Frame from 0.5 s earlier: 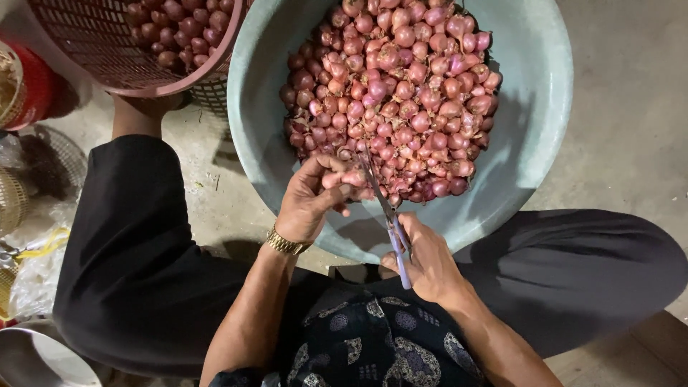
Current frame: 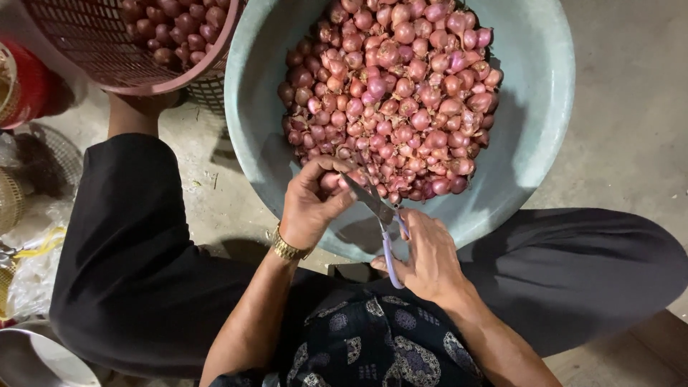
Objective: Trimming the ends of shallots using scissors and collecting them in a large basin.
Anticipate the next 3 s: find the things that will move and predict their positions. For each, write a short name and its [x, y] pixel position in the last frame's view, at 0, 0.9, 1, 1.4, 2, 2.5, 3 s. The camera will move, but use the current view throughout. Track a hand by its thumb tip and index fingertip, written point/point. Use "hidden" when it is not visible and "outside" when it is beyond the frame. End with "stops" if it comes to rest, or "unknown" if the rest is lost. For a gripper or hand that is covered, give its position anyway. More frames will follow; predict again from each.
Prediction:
left hand: [360, 190]/[346, 169] [350, 183]/[340, 169] [351, 183]/[345, 163] [337, 169]/[329, 163] [350, 179]/[342, 170] [340, 167]/[327, 170] [287, 129]/[290, 108]
right hand: [369, 260]/[394, 223] [383, 246]/[393, 246] [381, 249]/[395, 246] [379, 256]/[398, 229] [380, 244]/[399, 236] [381, 240]/[400, 235] [384, 244]/[396, 243]

